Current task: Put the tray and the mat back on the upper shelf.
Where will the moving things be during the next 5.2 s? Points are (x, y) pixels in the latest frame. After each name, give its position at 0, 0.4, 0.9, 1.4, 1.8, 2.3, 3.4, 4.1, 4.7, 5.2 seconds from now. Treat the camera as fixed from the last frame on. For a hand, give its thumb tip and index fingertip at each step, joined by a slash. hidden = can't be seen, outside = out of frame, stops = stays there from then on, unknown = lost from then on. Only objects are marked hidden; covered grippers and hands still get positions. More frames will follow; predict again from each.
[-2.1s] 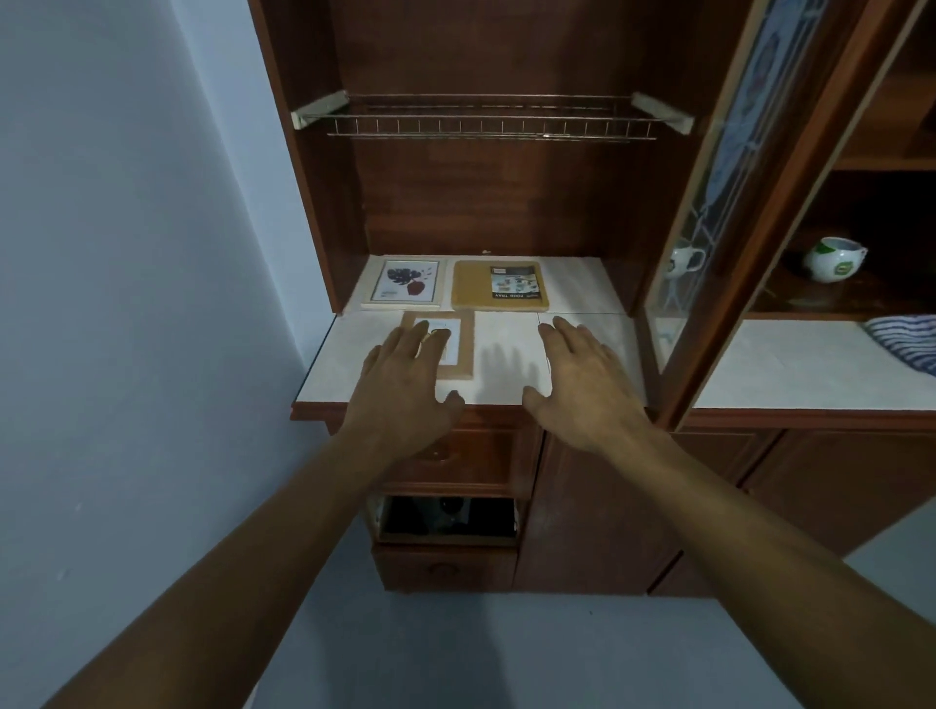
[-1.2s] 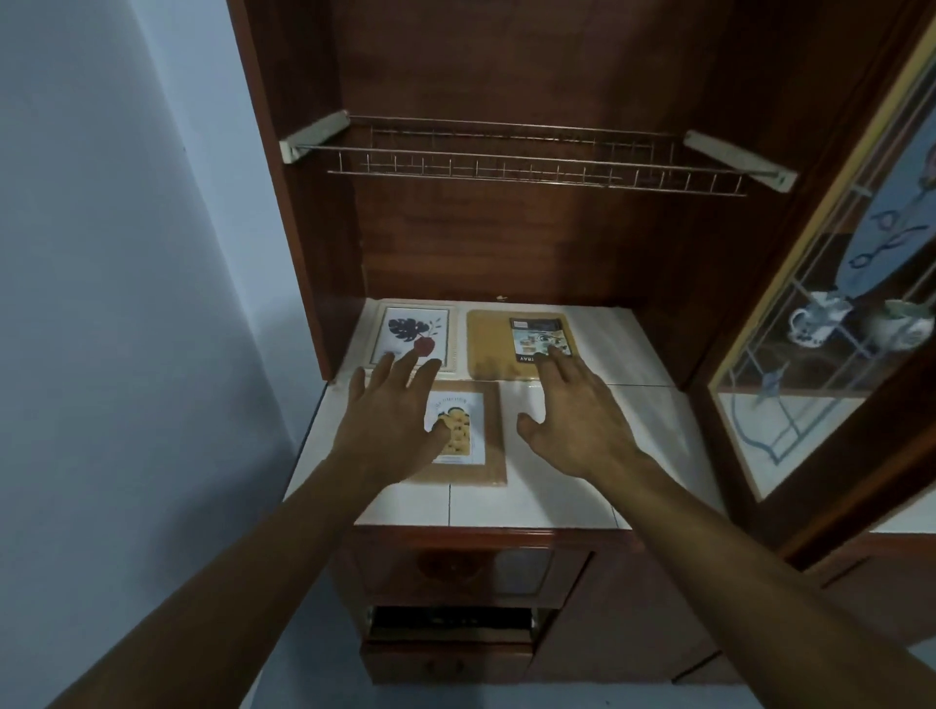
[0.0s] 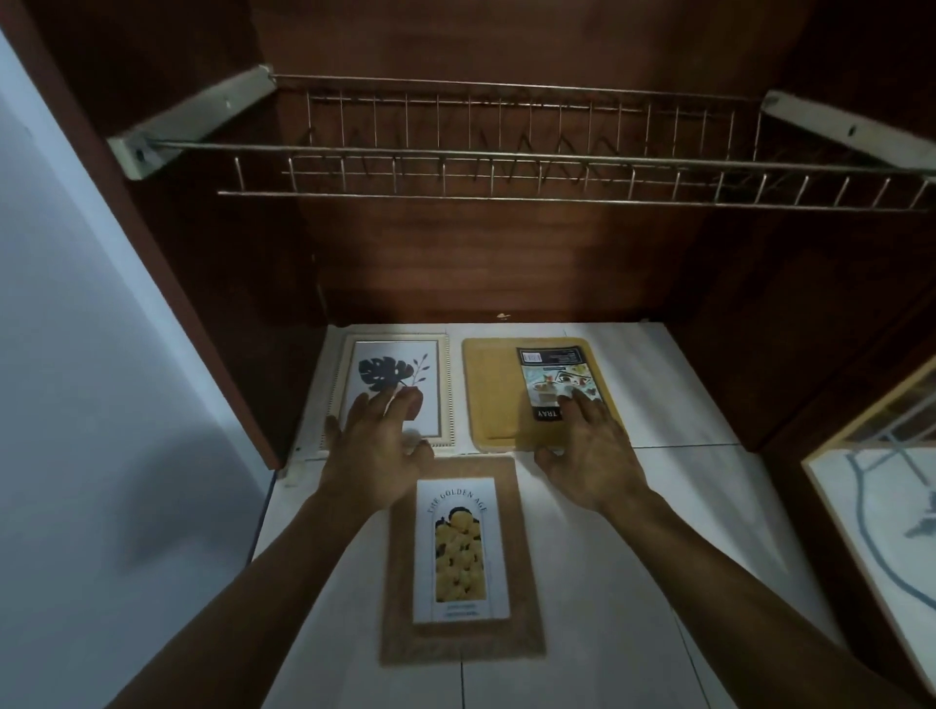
cream picture frame with leaf and vase print: (392, 387) (392, 387) (392, 387) (397, 389) (403, 385) (401, 386) (402, 384) (398, 357) (401, 352) (383, 383)
yellow wooden food tray: (535, 392) (535, 392) (535, 392) (536, 390) (533, 387) (535, 388) (535, 390) (555, 369) (583, 354) (608, 381)
left hand: (424, 437)/(415, 385) (410, 430)/(389, 394) (409, 433)/(337, 386) (414, 430)/(338, 367) (423, 428)/(343, 349) (421, 420)/(351, 374) (370, 392)/(358, 371) (340, 361)/(337, 350) (337, 360)/(345, 339) (307, 401)/(319, 373)
right hand: (530, 444)/(560, 386) (531, 417)/(578, 383) (534, 422)/(597, 393) (535, 426)/(607, 393) (534, 420)/(609, 383) (533, 411)/(589, 386) (587, 379)/(586, 384) (620, 364)/(617, 357) (657, 353)/(655, 343) (696, 384)/(686, 370)

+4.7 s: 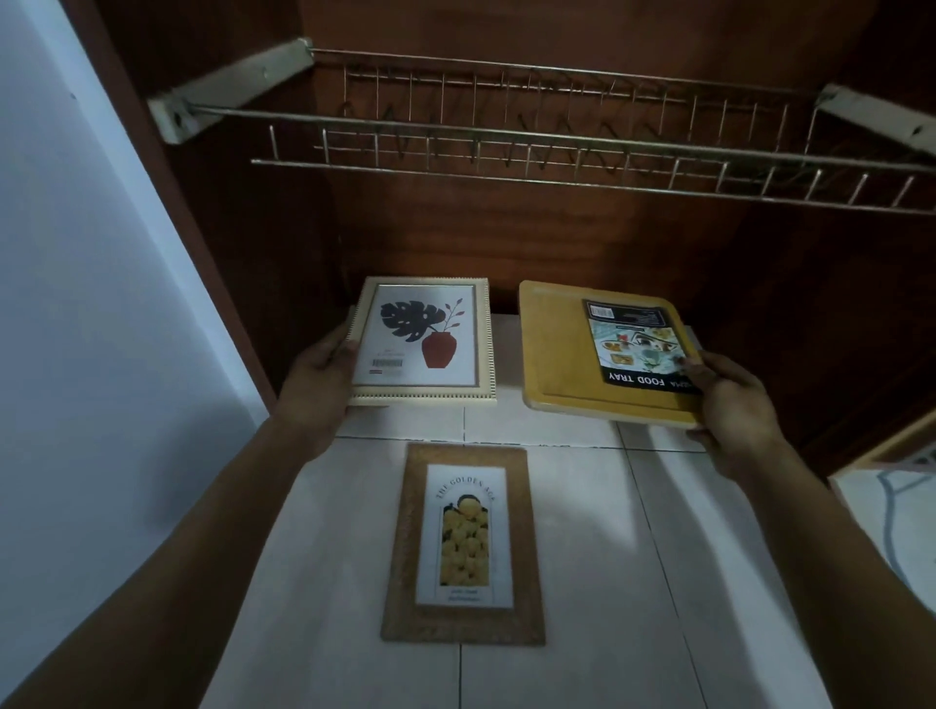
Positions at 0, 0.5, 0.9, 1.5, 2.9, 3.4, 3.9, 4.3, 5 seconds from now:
cream picture frame with leaf and vase print: (421, 338) (402, 370) (391, 406) (372, 547) hidden hidden hidden hidden hidden
yellow wooden food tray: (607, 352) (633, 383) (644, 416) (699, 507) outside hidden hidden hidden hidden
left hand: (358, 341)/(366, 321) (326, 379)/(339, 352) (301, 418)/(329, 394) (237, 597)/(277, 541) unknown
right hand: (685, 356)/(684, 346) (726, 390)/(715, 376) (755, 429)/(740, 410) (858, 535)/(822, 500) unknown

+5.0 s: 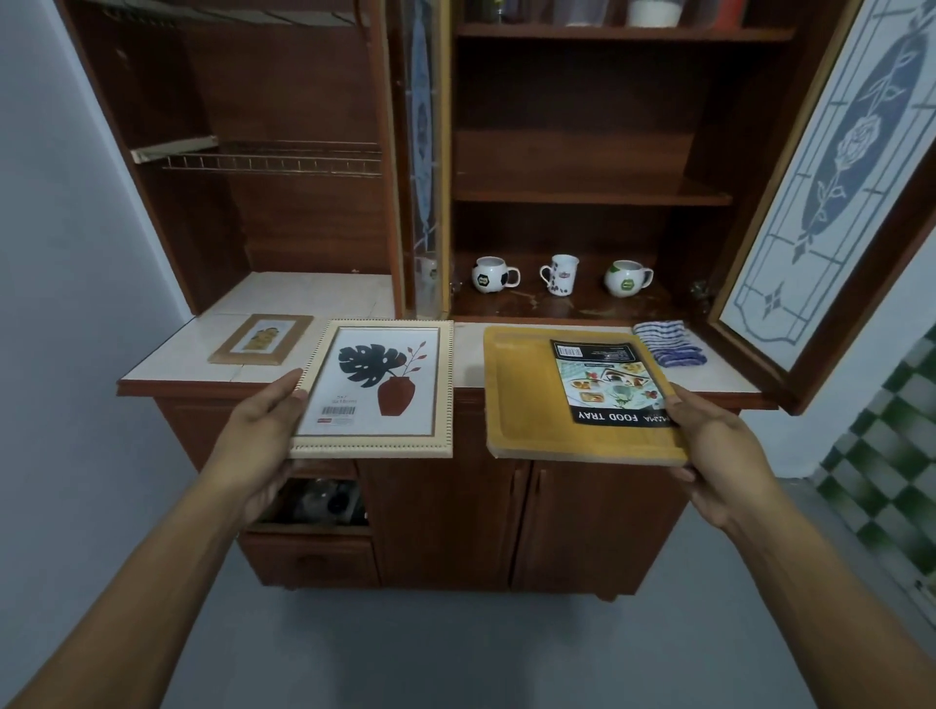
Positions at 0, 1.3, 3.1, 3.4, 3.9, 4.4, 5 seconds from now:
cream picture frame with leaf and vase print: (377, 384) (528, 283) (516, 167) (511, 172) (503, 179) stops
yellow wooden food tray: (579, 392) (661, 291) (606, 173) (602, 177) (595, 182) stops
left hand: (309, 389)/(317, 367) (495, 277)/(504, 268) (489, 162)/(501, 160) unknown
right hand: (665, 398)/(643, 385) (731, 286)/(713, 284) (648, 163)/(642, 169) (640, 171)/(642, 172) (637, 175)/(633, 179) (633, 169)/(629, 180) (632, 175)/(638, 184)

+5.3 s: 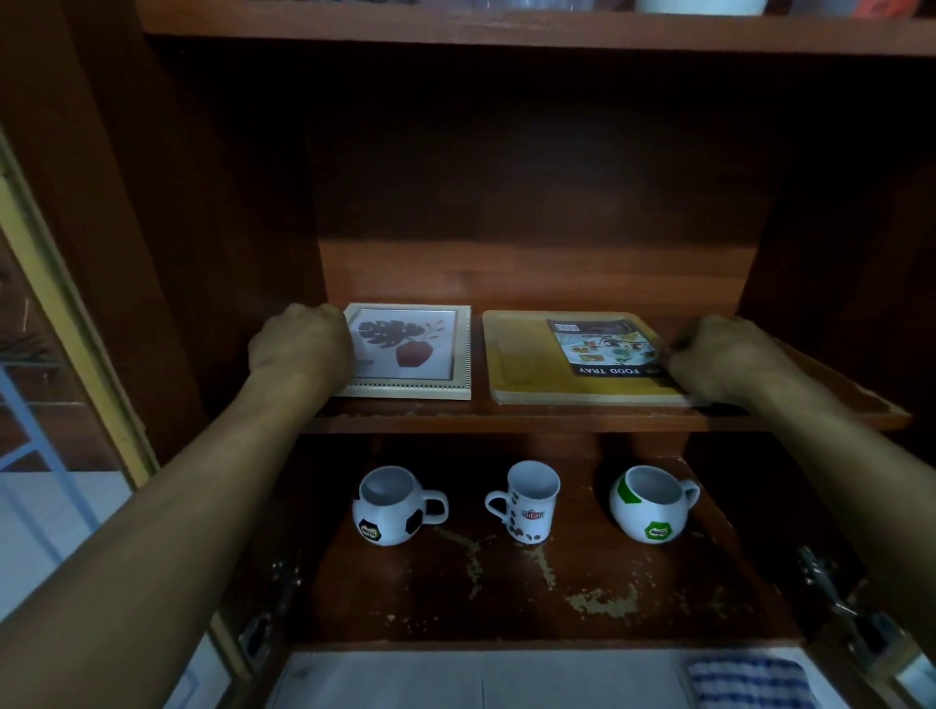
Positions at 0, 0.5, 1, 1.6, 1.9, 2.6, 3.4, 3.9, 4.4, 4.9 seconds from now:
cream picture frame with leaf and vase print: (398, 346) (397, 347) (382, 369) stops
left hand: (339, 347)/(322, 325) (339, 350)/(315, 328) (440, 334)/(414, 299) (579, 493)/(552, 368) (574, 603)/(552, 459) outside unknown
right hand: (655, 345)/(672, 361) (660, 338)/(682, 353) (639, 352)/(664, 303) (620, 465)/(660, 344) (622, 601)/(653, 453) outside unknown

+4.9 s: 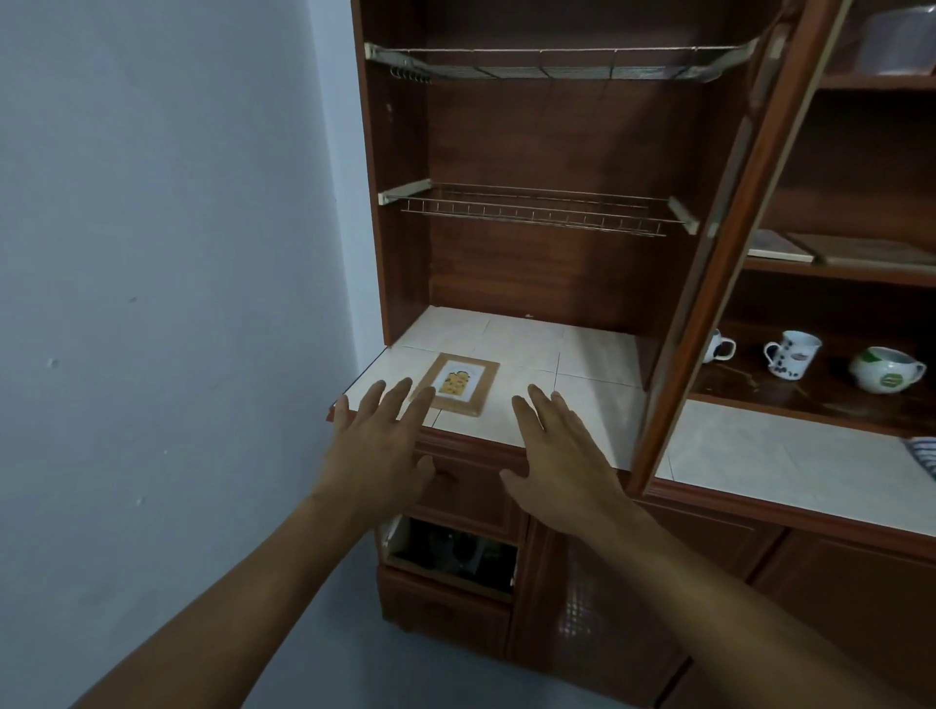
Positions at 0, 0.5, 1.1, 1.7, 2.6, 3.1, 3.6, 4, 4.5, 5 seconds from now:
brown mat with lemon picture: (456, 383) (456, 383) (456, 383) (456, 383) (454, 382) (454, 379) (453, 377) (455, 369) (461, 359) (467, 357)
left hand: (431, 448)/(427, 380) (416, 409)/(415, 352) (430, 392)/(432, 348) (431, 388)/(434, 361) (432, 375)/(430, 361) (437, 377)/(431, 359) (434, 376)/(431, 362) (428, 359)/(433, 351) (431, 340)/(441, 337) (434, 340)/(451, 336)
right hand: (498, 461)/(516, 386) (464, 422)/(479, 364) (455, 405)/(479, 361) (443, 387)/(474, 360) (459, 390)/(482, 372) (472, 374)/(479, 369) (478, 376)/(467, 363) (481, 376)/(469, 359) (488, 367)/(486, 356) (497, 359)/(504, 348)

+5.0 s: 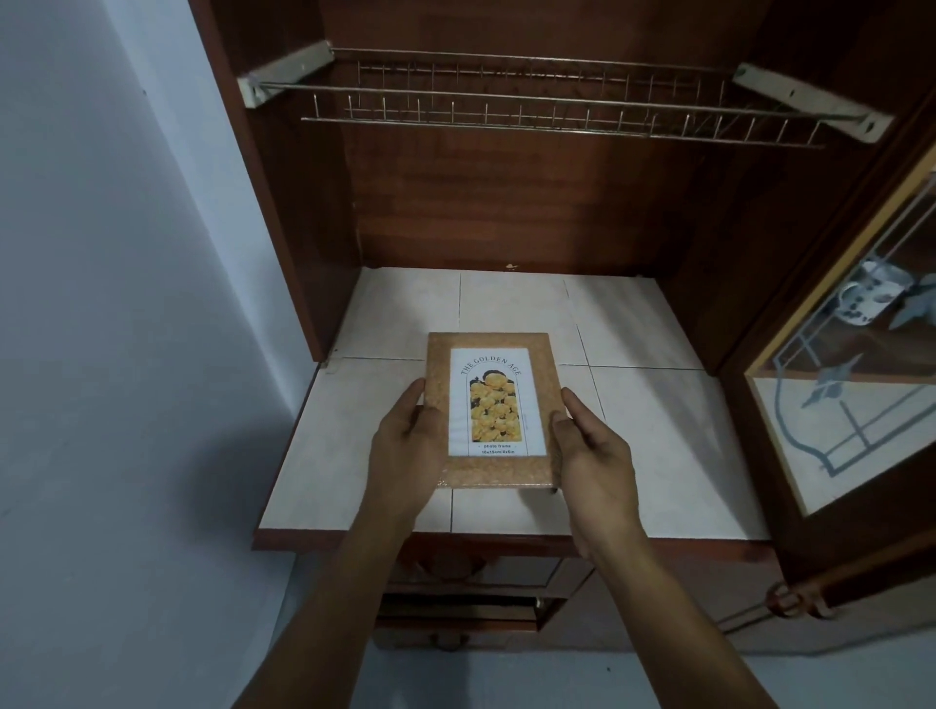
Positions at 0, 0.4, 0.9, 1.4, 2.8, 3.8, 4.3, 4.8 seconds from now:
brown mat with lemon picture: (494, 406) (508, 431) (536, 519) (699, 689) outside outside outside outside
left hand: (435, 394)/(464, 380) (458, 416)/(478, 411) (480, 511)/(509, 502) outside/(674, 687) outside outside outside outside
right hand: (559, 413)/(559, 382) (581, 435)/(580, 400) (632, 544)/(628, 493) (829, 708)/(798, 627) outside outside outside outside

